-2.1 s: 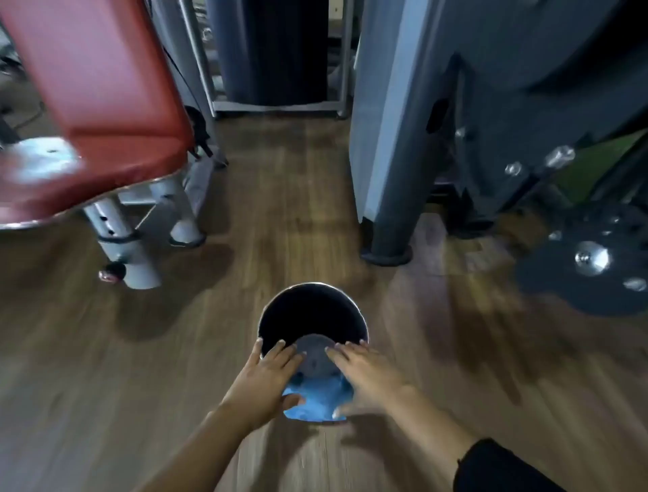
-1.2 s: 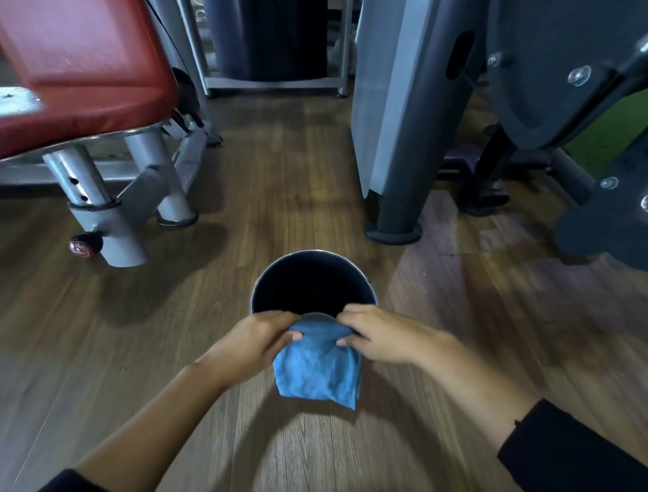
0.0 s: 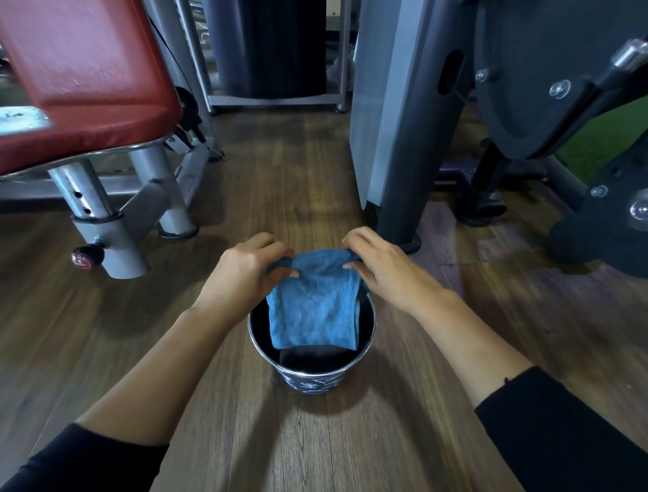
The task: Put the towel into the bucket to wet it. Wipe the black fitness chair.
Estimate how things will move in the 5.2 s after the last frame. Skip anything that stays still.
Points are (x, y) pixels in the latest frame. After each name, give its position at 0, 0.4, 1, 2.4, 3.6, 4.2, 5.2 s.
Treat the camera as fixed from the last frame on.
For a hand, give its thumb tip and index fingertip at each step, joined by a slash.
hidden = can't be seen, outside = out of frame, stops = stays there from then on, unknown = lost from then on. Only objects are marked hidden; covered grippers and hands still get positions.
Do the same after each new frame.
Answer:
blue towel: (315, 299) (312, 287) (314, 290) (316, 250) hidden hidden outside
left hand: (294, 273)/(287, 258) (280, 253)/(291, 248) (286, 274)/(290, 248) (284, 239)/(286, 229) unknown
right hand: (344, 263)/(344, 255) (329, 273)/(331, 235) (334, 267)/(327, 229) (345, 228)/(339, 224) unknown

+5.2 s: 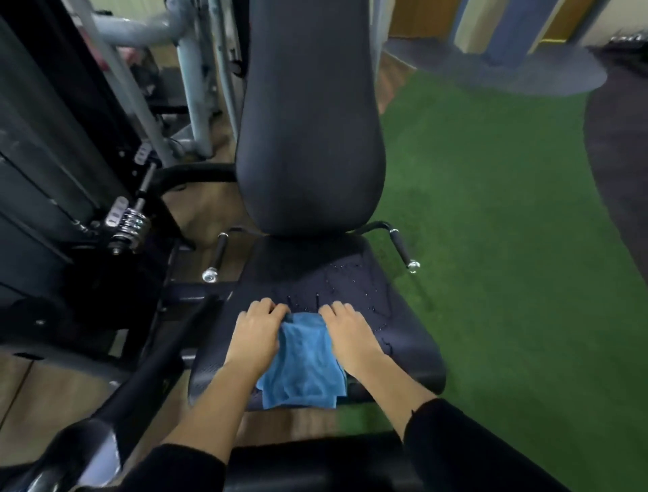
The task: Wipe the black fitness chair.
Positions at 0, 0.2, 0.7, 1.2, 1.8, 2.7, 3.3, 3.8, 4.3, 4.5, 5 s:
blue towel: (303, 361) (304, 349) (302, 349) (283, 330) (273, 332) (265, 307) (254, 282) (269, 278) (265, 293) (251, 289) (264, 298)
left hand: (267, 342)/(283, 323) (268, 330)/(282, 309) (349, 343)/(322, 323) (316, 313)/(305, 296) (298, 327)/(298, 307) (284, 305)/(290, 288) (277, 273)/(274, 261) (290, 270)/(289, 260) (282, 294)/(288, 279) (272, 284)/(271, 270) (284, 293)/(286, 275)
right hand: (339, 331)/(322, 305) (335, 315)/(321, 296) (359, 309)/(364, 295) (361, 312)/(362, 291) (341, 296)/(345, 275) (333, 282)/(342, 265) (330, 283)/(339, 267) (329, 280)/(337, 266) (326, 283)/(333, 268) (327, 285)/(335, 270) (326, 286)/(333, 274)

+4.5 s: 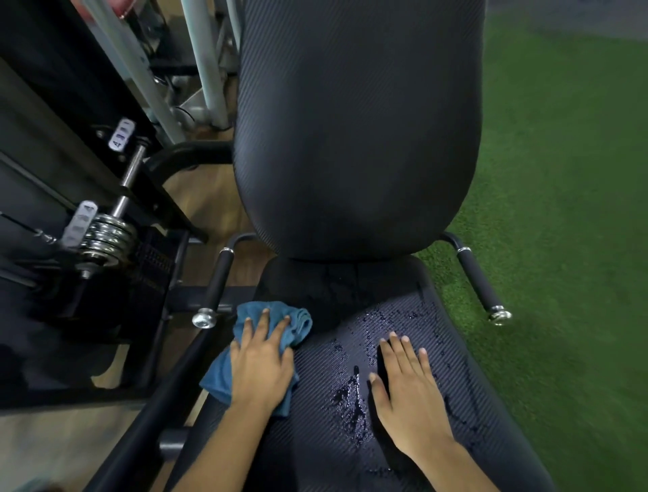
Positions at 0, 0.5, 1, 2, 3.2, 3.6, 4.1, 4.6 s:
blue towel: (257, 354) (275, 374) (265, 392) (281, 406) (275, 442) (274, 447) (230, 479) (226, 456)
left hand: (288, 349)/(287, 319) (305, 368)/(310, 332) (290, 397)/(304, 357) (317, 407)/(318, 368) (310, 446)/(315, 399) (310, 451)/(313, 401) (275, 469)/(268, 425) (263, 423)/(257, 392)
right hand: (375, 371)/(384, 330) (373, 373)/(380, 335) (397, 373)/(408, 337) (466, 437)/(481, 393) (465, 431)/(479, 391) (460, 426)/(475, 389) (358, 461)/(364, 398) (356, 479)/(359, 410)

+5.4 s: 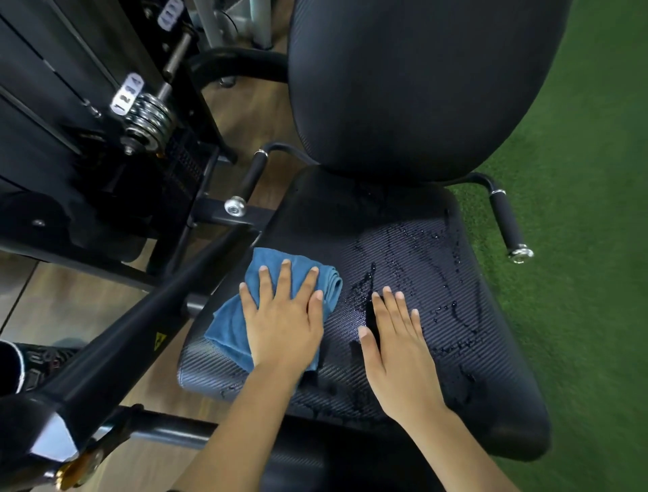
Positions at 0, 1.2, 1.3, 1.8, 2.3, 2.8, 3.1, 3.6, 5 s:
blue towel: (275, 308) (260, 319) (267, 332) (264, 290) (293, 231) (319, 212) (309, 200) (310, 199) (303, 211)
left hand: (318, 293)/(313, 268) (312, 304)/(296, 274) (316, 333)/(305, 298) (306, 278)/(297, 249) (326, 219)/(317, 199) (351, 210)/(346, 190) (340, 193)/(335, 173) (336, 199)/(331, 181) (332, 207)/(326, 188)
right hand: (365, 328)/(377, 289) (373, 323)/(380, 285) (374, 322)/(382, 285) (388, 284)/(400, 254) (386, 238)/(400, 217) (392, 233)/(401, 215) (397, 232)/(404, 214) (393, 230)/(401, 214) (397, 248)/(407, 226)

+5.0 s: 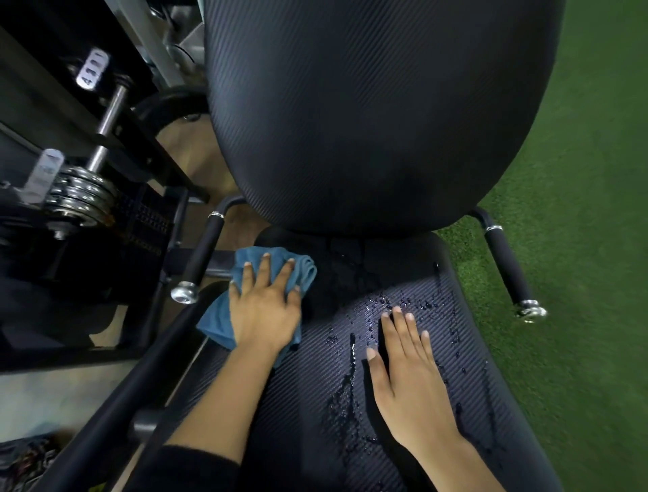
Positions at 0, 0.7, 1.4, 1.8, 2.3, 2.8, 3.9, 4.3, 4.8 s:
blue towel: (259, 301) (229, 347) (206, 409) (193, 442) (177, 458) outside outside (295, 463) (320, 456)
left hand: (297, 285)/(290, 258) (270, 325)/(261, 292) (251, 390)/(253, 344) (245, 425)/(248, 372) (238, 419)/(235, 366) outside/(251, 446) (261, 429)/(258, 362) (230, 367)/(223, 325) (253, 366)/(249, 314)
right hand: (376, 350)/(388, 305) (366, 368)/(379, 316) (346, 391)/(359, 334) (342, 422)/(355, 358) (322, 459)/(338, 386) (312, 484)/(328, 405) (360, 434)/(372, 373) (225, 469)/(275, 400) (258, 459)/(299, 392)

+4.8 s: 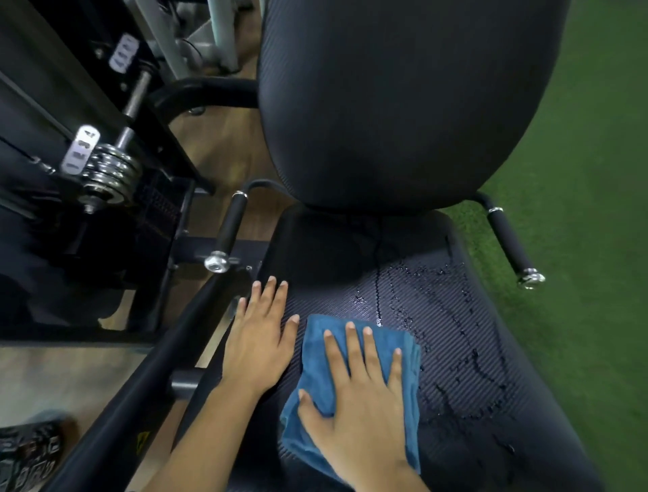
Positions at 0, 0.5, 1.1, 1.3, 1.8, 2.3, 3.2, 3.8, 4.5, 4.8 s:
blue towel: (354, 394) (421, 420) (464, 431) (458, 414) (459, 406) (428, 359) (410, 386) (405, 383) (385, 327) (399, 360)
left hand: (293, 315)/(282, 276) (292, 316)/(279, 279) (309, 353)/(295, 310) (325, 365)/(311, 321) (317, 355)/(300, 316) (302, 313)/(288, 280) (305, 308)/(297, 282) (304, 308)/(292, 278) stops
right hand: (301, 395)/(331, 342) (382, 419)/(390, 362) (419, 433)/(427, 374) (405, 404)/(411, 355) (396, 397)/(410, 346) (382, 344)/(395, 296) (367, 391)/(372, 335) (363, 382)/(363, 331) (351, 318)/(355, 287) (361, 349)/(363, 309)

